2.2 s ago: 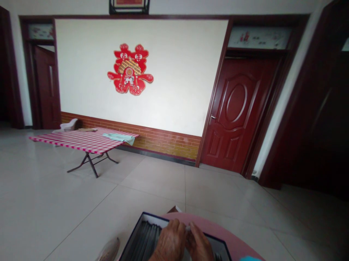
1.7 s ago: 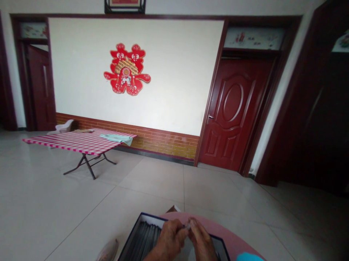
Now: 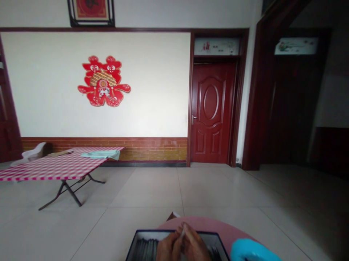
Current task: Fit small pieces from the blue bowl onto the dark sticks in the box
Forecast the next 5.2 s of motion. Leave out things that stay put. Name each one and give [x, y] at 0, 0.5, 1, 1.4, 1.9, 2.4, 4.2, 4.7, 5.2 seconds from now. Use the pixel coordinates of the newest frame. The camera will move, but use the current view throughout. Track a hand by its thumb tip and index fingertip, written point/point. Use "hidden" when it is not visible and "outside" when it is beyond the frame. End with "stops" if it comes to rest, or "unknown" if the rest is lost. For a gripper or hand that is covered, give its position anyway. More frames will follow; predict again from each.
dark stick with translucent white sleeve: [182, 235] [181, 238] [183, 234] [181, 239] [181, 234] [182, 238] [184, 234] [183, 242] hidden
left hand: [183, 237]/[184, 240] [182, 240]/[181, 249] [185, 238]/[183, 246] [181, 242]/[180, 250] [184, 239]/[182, 248] [184, 237]/[186, 251] [186, 237]/[188, 250] [187, 251]/[187, 250] unknown
right hand: [186, 226]/[181, 226] [187, 228]/[183, 231] [188, 226]/[182, 226] [186, 231]/[182, 230] [187, 228]/[182, 227] [187, 226]/[182, 228] [188, 223]/[182, 224] [188, 234]/[184, 238] unknown

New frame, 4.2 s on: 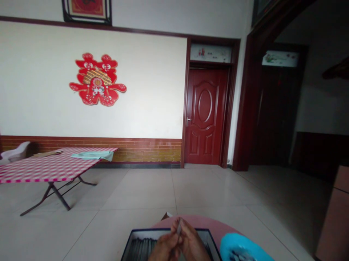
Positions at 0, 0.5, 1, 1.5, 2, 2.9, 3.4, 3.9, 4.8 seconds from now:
dark stick with translucent white sleeve: [178, 230] [177, 237] hidden hidden hidden hidden hidden hidden hidden
left hand: [180, 232]/[182, 245] [181, 246]/[181, 245] unknown
right hand: [183, 220]/[177, 220] [182, 230]/[178, 233] unknown

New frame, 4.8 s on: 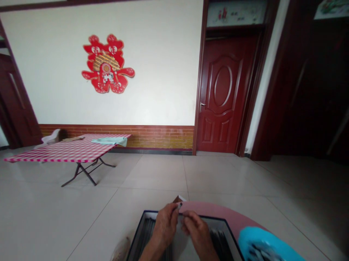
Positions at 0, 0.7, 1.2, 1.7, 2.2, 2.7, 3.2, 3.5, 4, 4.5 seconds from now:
dark stick with translucent white sleeve: [172, 211] [166, 220] [166, 222] [165, 220] [165, 217] [165, 218] [165, 219] [166, 218] [166, 221] [165, 222]
left hand: [178, 209]/[182, 209] [180, 220]/[184, 220] [178, 222]/[182, 217] [177, 220]/[182, 219] [178, 219]/[182, 219] [178, 219]/[181, 219] [178, 221]/[181, 220] [179, 220]/[181, 221] [179, 223]/[181, 221] [182, 222]/[182, 225]
right hand: [184, 215]/[181, 216] [188, 216]/[186, 225] [186, 217]/[183, 217] [187, 214]/[184, 221] [188, 216]/[183, 217] [187, 218]/[184, 219] [186, 217]/[184, 226] [185, 221]/[184, 220] [188, 222]/[187, 221] [188, 220]/[188, 219]

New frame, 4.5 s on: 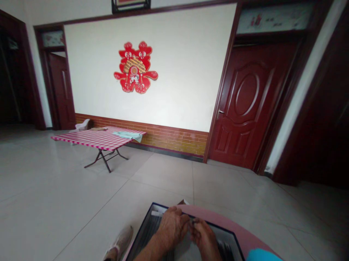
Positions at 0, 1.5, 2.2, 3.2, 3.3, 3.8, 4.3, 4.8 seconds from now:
dark stick with translucent white sleeve: [171, 217] [172, 219] [169, 216] [166, 208] [166, 208] [165, 211] [167, 212] [171, 210]
left hand: [188, 222]/[187, 225] [191, 224]/[189, 228] [188, 219]/[188, 221] [180, 213]/[186, 203] [180, 214]/[186, 203] [180, 214]/[185, 203] [180, 212]/[185, 199] [188, 211]/[193, 208]
right hand: [194, 221]/[193, 220] [200, 219]/[196, 224] [208, 214]/[206, 213] [203, 219]/[199, 217] [205, 217]/[201, 214] outside/[218, 255] unknown

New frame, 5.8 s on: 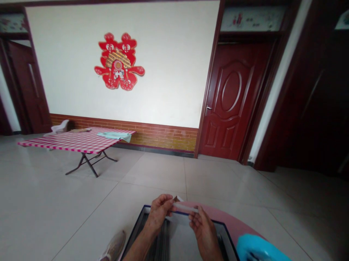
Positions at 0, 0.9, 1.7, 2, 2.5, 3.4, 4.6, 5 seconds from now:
dark stick with translucent white sleeve: [183, 207] [181, 215] [182, 216] [183, 217] [185, 217] [186, 216] [188, 218] [189, 214]
left hand: [174, 200]/[173, 200] [178, 218]/[180, 217] [180, 219]/[183, 216] [179, 219]/[183, 216] [180, 219]/[184, 218] [187, 215]/[185, 226] [189, 218]/[186, 226] [189, 217]/[187, 229]
right hand: [198, 207]/[194, 207] [191, 210]/[184, 221] [189, 212]/[183, 220] [189, 211]/[185, 218] [191, 210]/[187, 219] [192, 208]/[187, 214] [194, 209]/[190, 210] [194, 208]/[188, 207]

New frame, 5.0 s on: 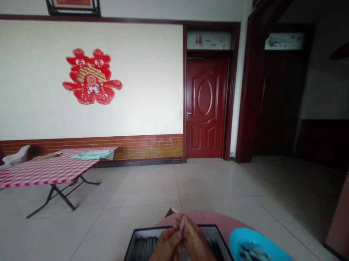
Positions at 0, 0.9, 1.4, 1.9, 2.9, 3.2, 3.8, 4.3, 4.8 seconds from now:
dark stick with translucent white sleeve: [181, 226] [176, 229] [172, 230] [172, 223] [177, 228] [179, 228] [179, 230] [177, 231] [181, 230]
left hand: [182, 230]/[182, 243] [171, 220]/[176, 222] [165, 215]/[165, 226] [164, 214]/[166, 221] [174, 232]/[178, 227] [172, 234]/[177, 234] [180, 230]/[180, 240] [176, 235]/[179, 235] [181, 229]/[182, 241]
right hand: [186, 218]/[180, 218] [178, 225]/[173, 234] [179, 227]/[175, 231] [183, 223]/[180, 223] [183, 221]/[180, 226] [184, 222]/[181, 224] [184, 220]/[179, 225] [182, 224]/[179, 225] [185, 220]/[180, 225]

